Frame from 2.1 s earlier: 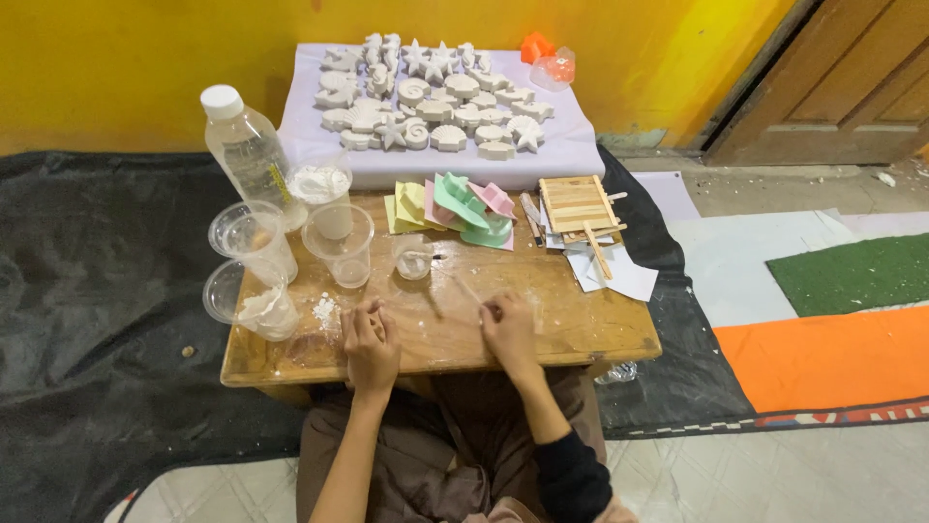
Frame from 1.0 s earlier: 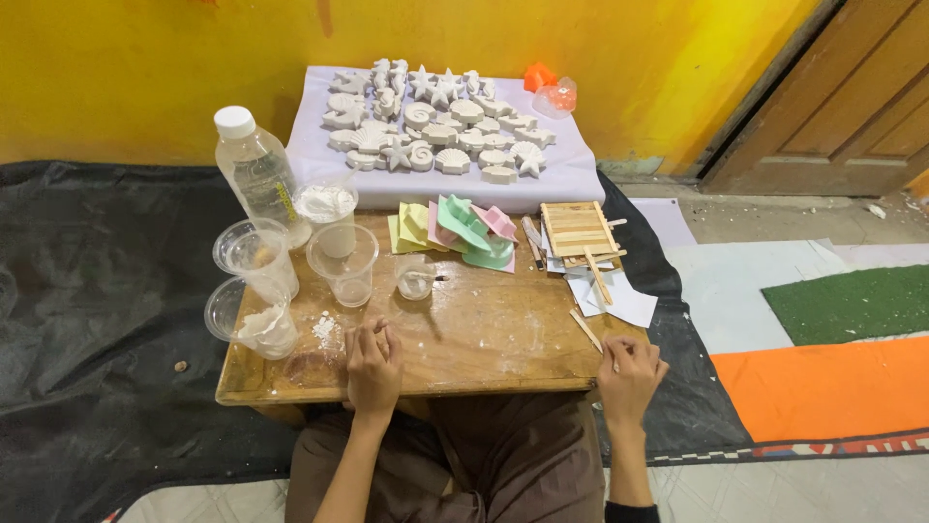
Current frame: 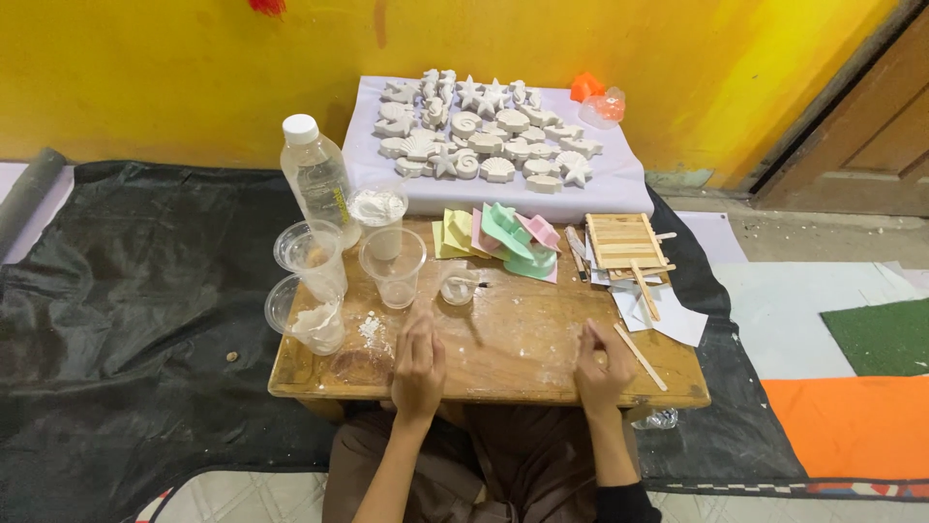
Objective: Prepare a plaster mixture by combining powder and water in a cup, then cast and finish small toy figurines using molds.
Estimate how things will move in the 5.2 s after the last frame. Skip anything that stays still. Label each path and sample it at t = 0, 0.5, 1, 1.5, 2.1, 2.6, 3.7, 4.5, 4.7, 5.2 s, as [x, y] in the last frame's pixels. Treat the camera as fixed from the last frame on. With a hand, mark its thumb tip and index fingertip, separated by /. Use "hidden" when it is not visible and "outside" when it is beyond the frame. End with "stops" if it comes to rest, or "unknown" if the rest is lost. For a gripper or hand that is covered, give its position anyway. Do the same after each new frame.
empty clear plastic cup: [393, 267] [393, 267] [393, 267] [403, 256] [400, 274] [399, 277] [396, 279] [403, 286] [412, 286] [416, 291]
small clear mixing cup: [459, 288] [459, 288] [459, 288] [459, 288] [459, 288] [459, 288] [459, 288] [497, 347] [501, 355] [501, 355]
dark-ended stirring tool: [469, 282] [469, 282] [469, 282] [469, 282] [469, 282] [469, 282] [469, 282] [469, 282] [469, 282] [515, 361]
left hand: [434, 332]/[435, 317] [448, 338]/[441, 350] [436, 330]/[427, 323] [434, 267]/[382, 249] [437, 283]/[382, 254] [437, 285]/[381, 255] [427, 286]/[374, 260] [434, 295]/[388, 265] [440, 299]/[397, 267] [443, 315]/[384, 277]
right hand: [584, 328]/[584, 325] [572, 339]/[567, 344] [577, 269]/[575, 278] [408, 224]/[425, 213] [425, 257]/[417, 249] [429, 263]/[419, 250] [481, 258]/[480, 244] [516, 337]/[517, 330] [522, 344]/[521, 341] [515, 389]/[507, 371]

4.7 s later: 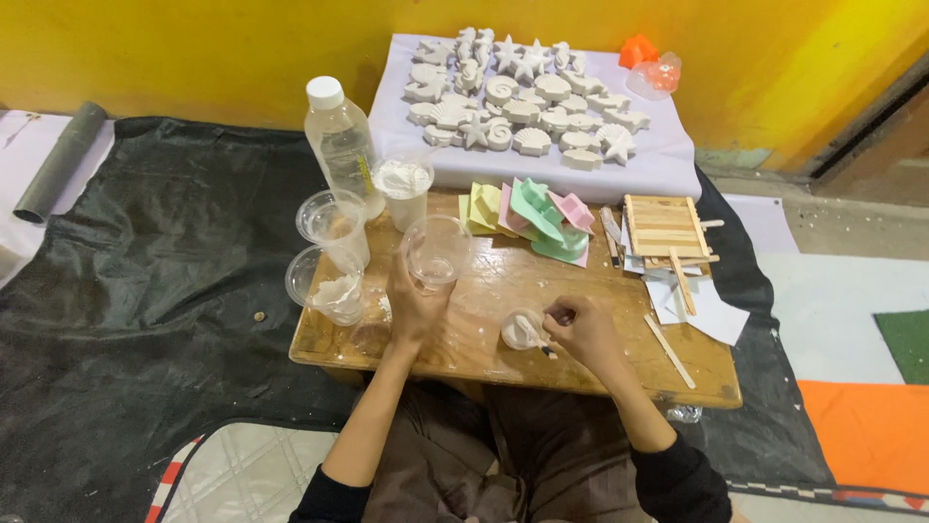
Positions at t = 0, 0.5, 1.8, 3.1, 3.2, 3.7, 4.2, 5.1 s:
small clear mixing cup: [523, 330] [523, 331] [528, 351] [509, 332] [512, 330] stops
dark-ended stirring tool: [536, 336] [537, 341] [556, 359] [537, 342] [537, 338] [532, 338] [530, 335] [534, 330]
left hand: [464, 269]/[422, 234] [466, 285]/[409, 243] [548, 367]/[532, 323] [530, 346]/[521, 313] [531, 345]/[525, 313] [536, 361]/[532, 324] [542, 355]/[529, 324] [529, 337]/[522, 313]
right hand: [545, 321]/[545, 317] [534, 366]/[528, 347] [572, 378]/[568, 369] [555, 342]/[548, 343] [556, 343]/[552, 342] [545, 340]/[532, 342] [536, 343]/[528, 336] [526, 331]/[529, 323]

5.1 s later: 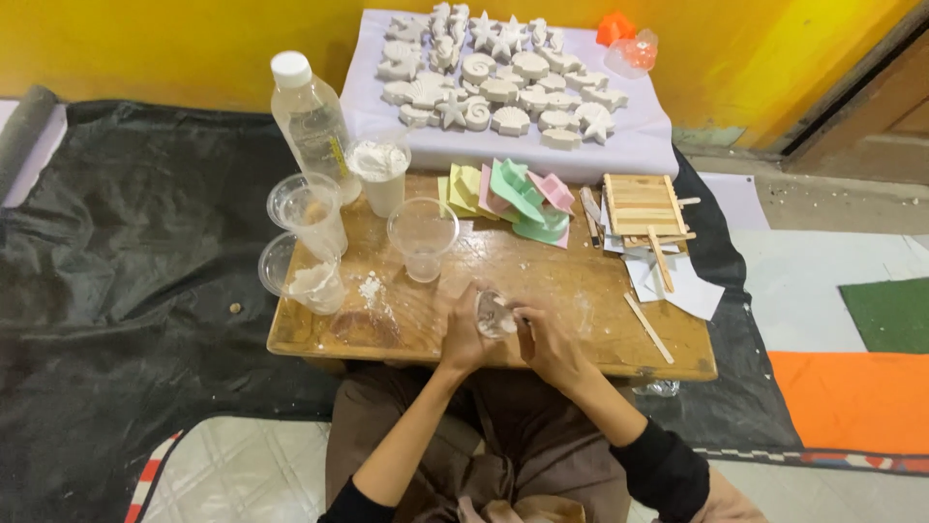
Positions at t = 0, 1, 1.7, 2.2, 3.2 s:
left hand: [508, 321]/[500, 297] [513, 338]/[504, 301] [512, 332]/[502, 303] [507, 326]/[502, 301] [512, 354]/[520, 320]
right hand: [505, 315]/[507, 307] [515, 315]/[512, 309] [511, 327]/[509, 325] [530, 323]/[528, 318] [522, 314]/[509, 325]

